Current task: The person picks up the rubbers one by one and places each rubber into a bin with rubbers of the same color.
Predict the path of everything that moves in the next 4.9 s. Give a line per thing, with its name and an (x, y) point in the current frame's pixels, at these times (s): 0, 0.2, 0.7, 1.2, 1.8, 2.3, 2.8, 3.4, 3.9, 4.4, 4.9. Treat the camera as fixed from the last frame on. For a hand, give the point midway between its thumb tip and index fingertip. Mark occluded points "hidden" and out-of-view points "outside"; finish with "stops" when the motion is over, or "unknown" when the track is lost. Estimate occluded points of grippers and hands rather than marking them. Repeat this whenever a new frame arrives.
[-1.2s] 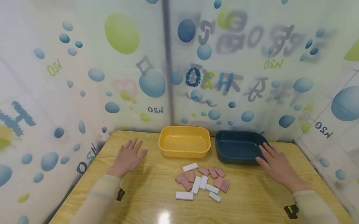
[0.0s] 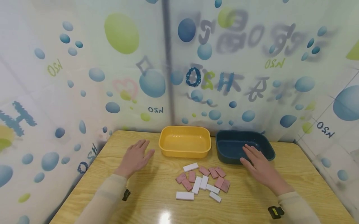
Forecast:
left hand: (148, 145) (149, 145) (151, 144) (153, 143) (156, 142) (158, 141) unknown
right hand: (239, 154) (236, 155) (231, 156) (225, 156) (219, 156) (215, 156) (212, 157) (206, 158) (203, 160) (198, 165) (196, 165)

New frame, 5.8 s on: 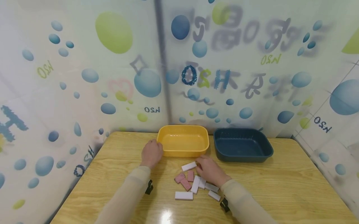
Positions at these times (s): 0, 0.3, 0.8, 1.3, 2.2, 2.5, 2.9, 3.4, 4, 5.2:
white rectangular rubber: (189, 166) (189, 166) (189, 166) (189, 166) (189, 167) (189, 167) (189, 166) (190, 162) (195, 152) (197, 147)
right hand: (193, 166) (193, 167) (192, 168) (192, 168) (192, 167) (192, 166) (192, 167) (194, 165) (198, 154) (200, 147)

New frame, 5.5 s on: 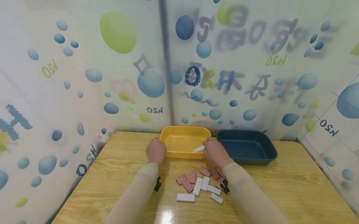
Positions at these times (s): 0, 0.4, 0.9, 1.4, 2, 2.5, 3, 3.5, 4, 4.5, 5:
right hand: (202, 148) (200, 148) (200, 148) (205, 149) (206, 163) (207, 171) (202, 180) (196, 190) (191, 197) stops

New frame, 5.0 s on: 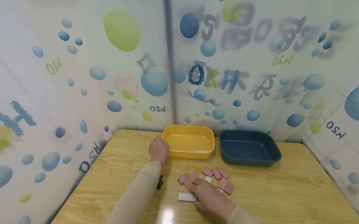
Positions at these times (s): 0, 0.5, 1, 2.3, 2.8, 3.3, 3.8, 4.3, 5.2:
white rectangular rubber: (187, 197) (187, 197) (187, 197) (189, 190) (193, 179) (200, 162) (202, 154) (203, 150) (202, 150)
right hand: (193, 198) (193, 198) (193, 199) (193, 192) (198, 182) (203, 166) (206, 157) (206, 153) (204, 150)

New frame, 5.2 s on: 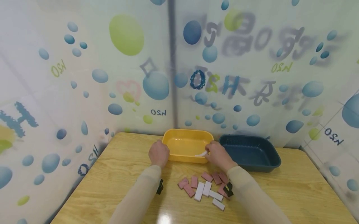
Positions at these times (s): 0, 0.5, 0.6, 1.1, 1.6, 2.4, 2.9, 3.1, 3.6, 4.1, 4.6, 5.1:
white rectangular rubber: (203, 154) (201, 152) (201, 151) (197, 151) (193, 152) hidden hidden hidden hidden hidden hidden hidden
right hand: (204, 154) (198, 150) (196, 150) (195, 151) (194, 152) (197, 156) (201, 160) (202, 162) (203, 168) (202, 173) (201, 175) (201, 177)

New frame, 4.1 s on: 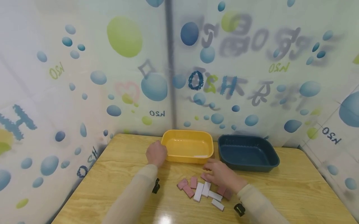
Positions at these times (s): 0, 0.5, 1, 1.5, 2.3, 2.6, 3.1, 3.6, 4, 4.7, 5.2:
right hand: (200, 173) (200, 175) (200, 177) (201, 181) (198, 188) (198, 191) (198, 190) (197, 190) (197, 191) (198, 191) (200, 191)

